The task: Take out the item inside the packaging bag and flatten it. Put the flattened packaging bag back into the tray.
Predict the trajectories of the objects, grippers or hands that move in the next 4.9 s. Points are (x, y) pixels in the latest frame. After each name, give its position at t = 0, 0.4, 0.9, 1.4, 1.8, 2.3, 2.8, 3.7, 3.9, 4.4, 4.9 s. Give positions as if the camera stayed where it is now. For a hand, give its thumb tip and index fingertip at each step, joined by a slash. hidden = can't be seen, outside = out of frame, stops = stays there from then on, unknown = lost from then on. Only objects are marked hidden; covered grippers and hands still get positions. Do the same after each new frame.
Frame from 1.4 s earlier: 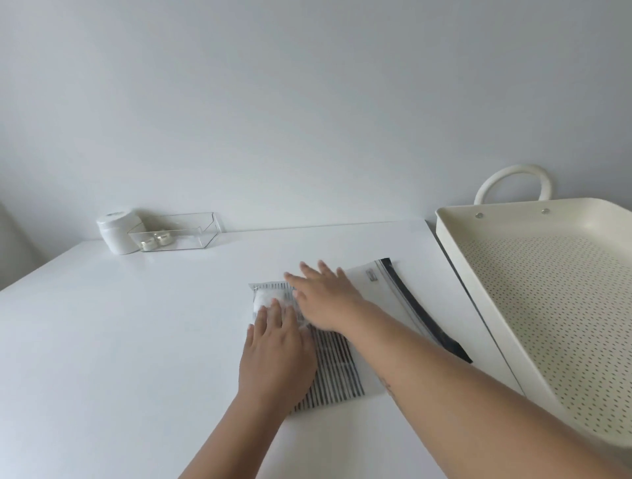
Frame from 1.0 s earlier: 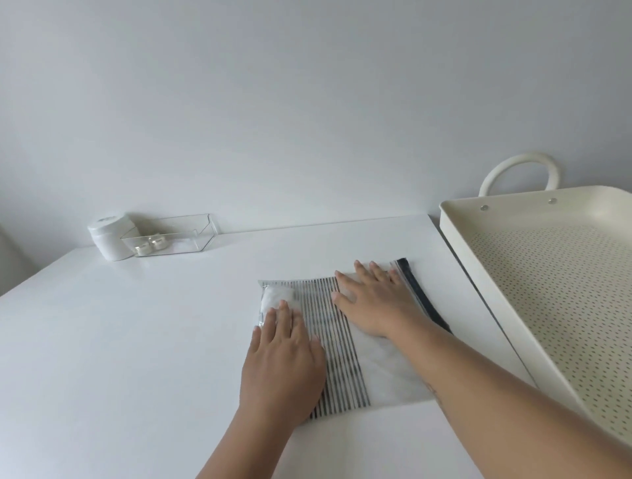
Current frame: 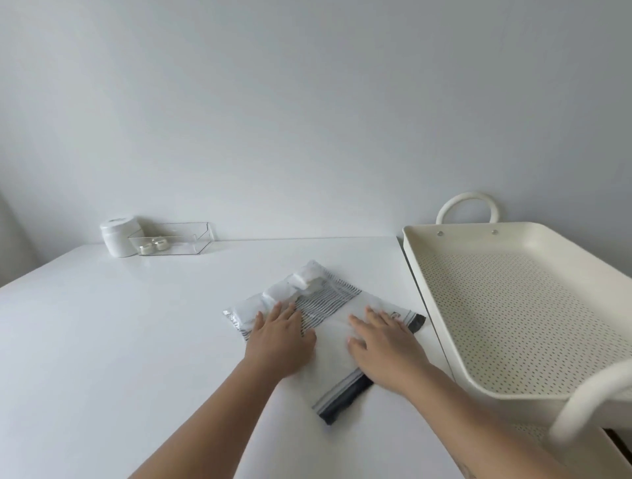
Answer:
striped translucent IKEA zip bag: (324, 331) (312, 328) (299, 311) (306, 258) (388, 242) (522, 175) (519, 183) (511, 287) (514, 288) (510, 292) (510, 292)
left hand: (309, 326)/(299, 306) (313, 335)/(310, 314) (283, 322)/(286, 324) (266, 170)/(267, 180) (363, 136)/(360, 141) (493, 86)/(488, 94) (493, 130)/(496, 139) (498, 328)/(490, 330) (512, 330)/(501, 322) (455, 253)/(442, 246) (347, 273)/(338, 265)
right hand: (349, 335)/(349, 310) (334, 380)/(339, 349) (347, 325)/(343, 333) (336, 175)/(336, 179) (446, 151)/(446, 154) (587, 80)/(595, 82) (568, 129)/(564, 132) (582, 339)/(565, 335) (583, 335)/(565, 326) (504, 244)/(501, 230) (385, 261)/(385, 256)

